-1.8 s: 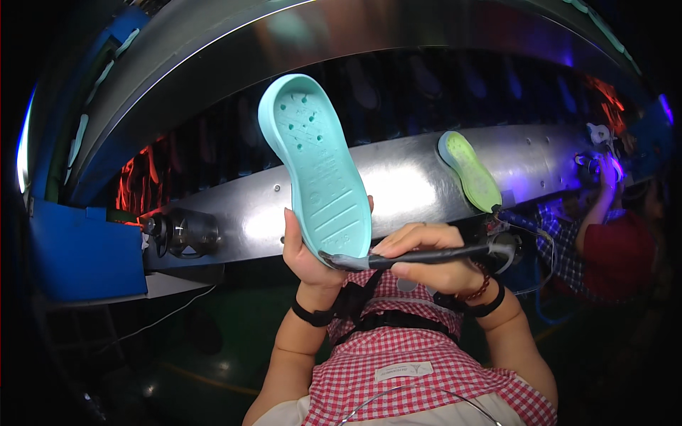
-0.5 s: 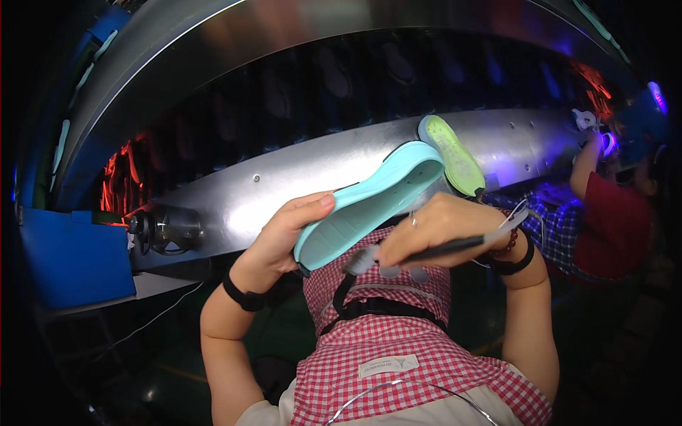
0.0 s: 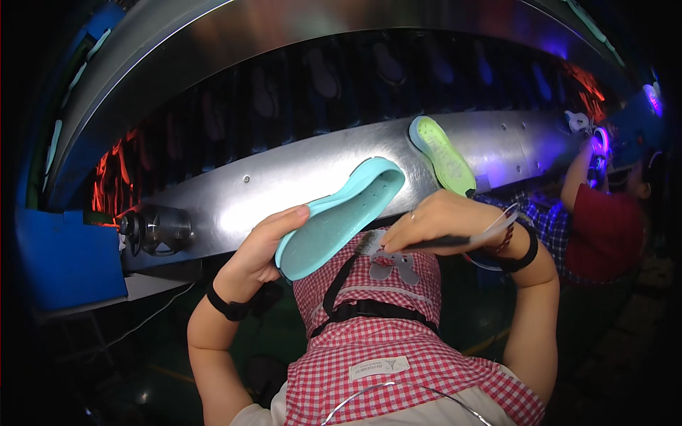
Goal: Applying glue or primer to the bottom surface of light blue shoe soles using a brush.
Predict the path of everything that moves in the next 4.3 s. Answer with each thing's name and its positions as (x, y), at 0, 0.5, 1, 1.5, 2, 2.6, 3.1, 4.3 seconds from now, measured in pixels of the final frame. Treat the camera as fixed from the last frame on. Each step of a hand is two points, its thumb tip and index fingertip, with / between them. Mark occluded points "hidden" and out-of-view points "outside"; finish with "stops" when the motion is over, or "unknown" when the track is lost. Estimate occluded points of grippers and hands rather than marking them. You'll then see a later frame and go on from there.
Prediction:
light blue shoe sole: (339, 218) (346, 193) (330, 196) (253, 163) (65, 113) stops
light blue shoe sole: hidden hidden hidden outside outside outside (234, 165) (331, 209)
black-handled glue brush: (424, 244) (382, 210) (382, 186) (432, 192) (435, 186) (440, 191) (461, 186) (383, 182)
left hand: (309, 208)/(328, 212) (307, 202)/(334, 193) (303, 203)/(328, 194) (176, 215)/(221, 174) (98, 61)/(106, 54) outside (205, 200)/(264, 157) (272, 198)/(318, 174)
right hand: (411, 247)/(393, 243) (374, 222)/(361, 214) (369, 177)/(367, 161) (452, 199)/(434, 187) (444, 186)/(434, 172) (442, 196)/(439, 181) (463, 194)/(457, 175) (366, 206)/(356, 192)

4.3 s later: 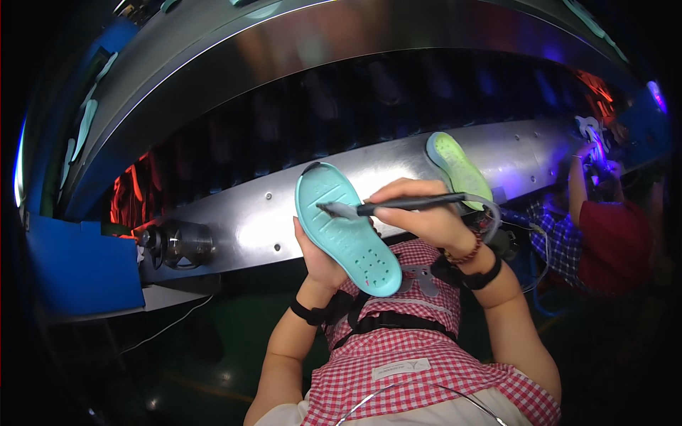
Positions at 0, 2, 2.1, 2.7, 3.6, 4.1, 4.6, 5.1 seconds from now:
light blue shoe sole: (346, 229) (376, 240) (374, 239) (325, 231) (310, 218) (292, 203) (293, 174) (312, 164)
black-handled glue brush: (394, 204) (448, 256) (442, 254) (440, 273) (395, 268) (402, 231) (385, 258) (400, 269)
left hand: (291, 218)/(334, 195) (338, 228)/(366, 231) (334, 227)/(362, 231) (244, 215)/(299, 204) (243, 221)/(295, 177) (218, 214)/(265, 160) (259, 217)/(299, 176) (264, 200)/(317, 169)
right hand: (379, 228)/(369, 215) (430, 278)/(411, 272) (435, 278)/(416, 272) (435, 291)/(424, 279) (380, 282)/(369, 268) (404, 238)/(393, 226) (378, 267)/(366, 251) (390, 285)/(378, 272)

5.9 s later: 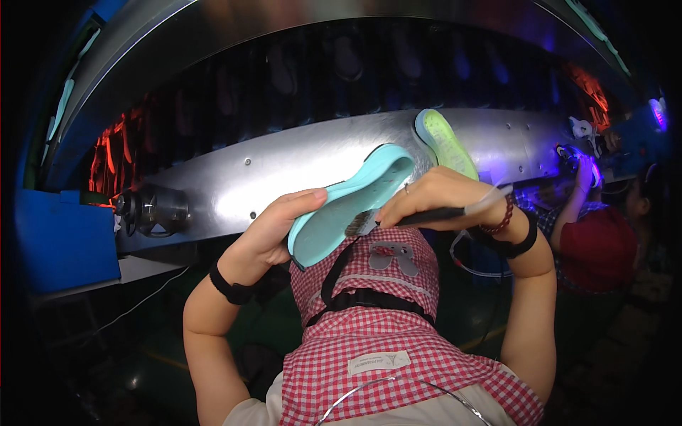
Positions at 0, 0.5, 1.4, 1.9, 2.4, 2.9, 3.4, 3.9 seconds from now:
light blue shoe sole: (350, 207) (343, 183) (70, 81) stops
light blue shoe sole: hidden hidden outside outside (192, 152) (335, 198) (309, 187) (323, 191)
black-handled glue brush: (410, 217) (387, 195) (423, 167) (420, 175) (432, 172) (369, 153) (377, 224) (383, 177)
left hand: (324, 190)/(345, 194) (304, 180)/(333, 174) (42, 132)/(62, 99) outside (151, 197)/(208, 139) (285, 181)/(343, 166) (262, 179)/(310, 159) (266, 179)/(320, 153)
right hand: (410, 230)/(392, 224) (389, 205)/(373, 194) (433, 167)/(423, 156) (426, 178)/(420, 162) (433, 179)/(429, 163) (365, 157)/(358, 146) (367, 235)/(356, 223) (367, 190)/(355, 177)

